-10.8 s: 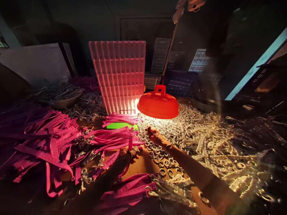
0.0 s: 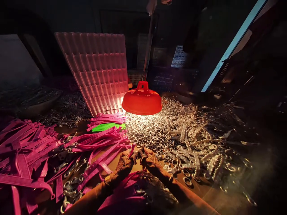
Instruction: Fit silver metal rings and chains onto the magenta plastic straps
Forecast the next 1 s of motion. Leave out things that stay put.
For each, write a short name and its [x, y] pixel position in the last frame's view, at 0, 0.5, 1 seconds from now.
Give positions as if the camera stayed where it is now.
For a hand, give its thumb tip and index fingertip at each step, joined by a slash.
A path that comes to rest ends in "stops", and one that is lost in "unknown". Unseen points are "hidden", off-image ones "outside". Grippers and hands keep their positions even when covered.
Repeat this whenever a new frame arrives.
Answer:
magenta plastic strap: [132, 150] [124, 149] [125, 150]
left hand: [138, 153]/[136, 159] [131, 148]/[130, 151] [130, 141]/[129, 146]
right hand: [138, 152]/[140, 156] [132, 147]/[133, 148] unknown

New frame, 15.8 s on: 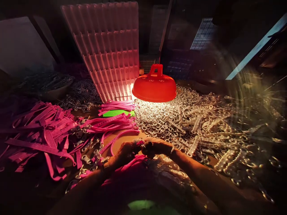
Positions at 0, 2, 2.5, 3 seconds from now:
magenta plastic strap: [137, 153] [130, 151] [128, 155] [131, 164]
left hand: [140, 148]/[141, 143] [137, 134]/[133, 138] [138, 138]/[135, 142] [142, 164]/[138, 177]
right hand: [142, 148]/[142, 148] [140, 135]/[139, 134] [137, 132]/[139, 135] [150, 188]/[143, 174]

